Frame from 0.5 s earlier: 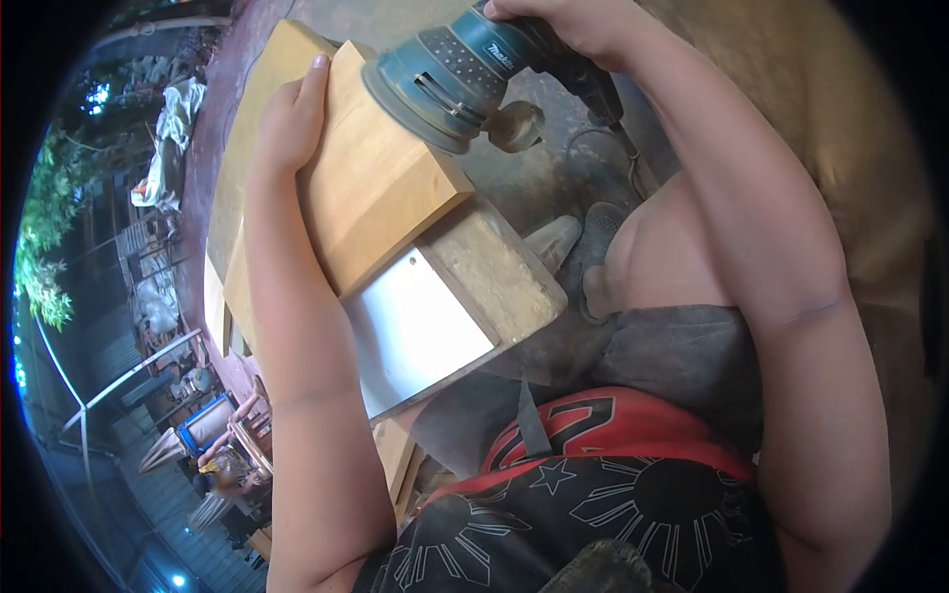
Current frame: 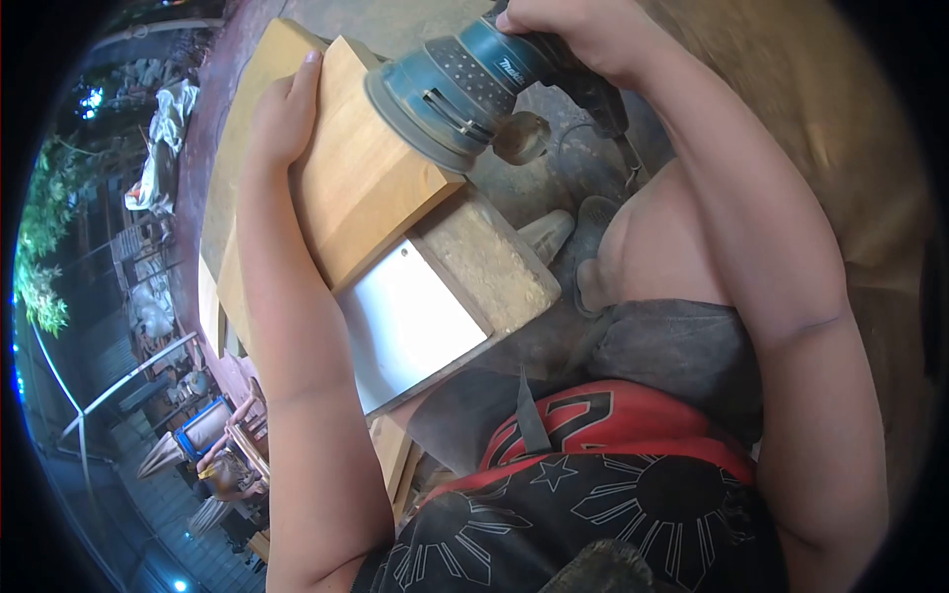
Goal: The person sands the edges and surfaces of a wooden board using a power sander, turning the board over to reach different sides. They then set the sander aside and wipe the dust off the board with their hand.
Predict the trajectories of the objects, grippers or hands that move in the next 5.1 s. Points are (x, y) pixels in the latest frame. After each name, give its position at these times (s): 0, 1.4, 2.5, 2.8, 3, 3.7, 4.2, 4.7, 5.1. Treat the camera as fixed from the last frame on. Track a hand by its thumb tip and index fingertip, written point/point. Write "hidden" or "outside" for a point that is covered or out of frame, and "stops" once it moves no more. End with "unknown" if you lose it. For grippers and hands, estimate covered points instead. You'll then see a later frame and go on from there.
teal orbital power sander: (457, 95) (398, 21) (436, 64) (444, 80) (464, 107) (456, 105) (454, 97) (437, 78) (423, 63)
right hand: (507, 14)/(509, 9) outside outside (494, 3)/(493, 4) (524, 33)/(515, 20) (528, 36)/(518, 19) (518, 18)/(524, 13) unknown

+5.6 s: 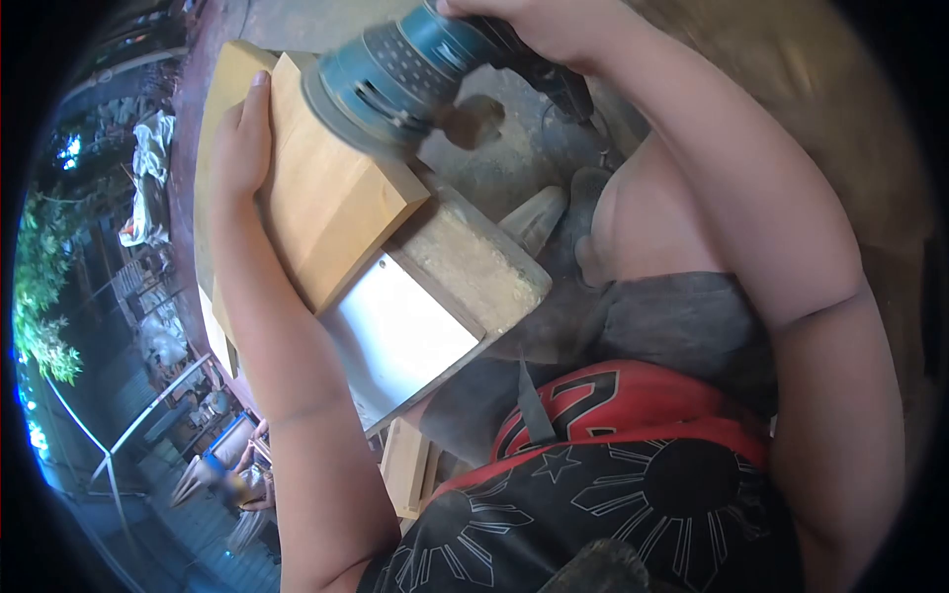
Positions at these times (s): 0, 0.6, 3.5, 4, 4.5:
right hand: outside (470, 18)/(476, 3) unknown

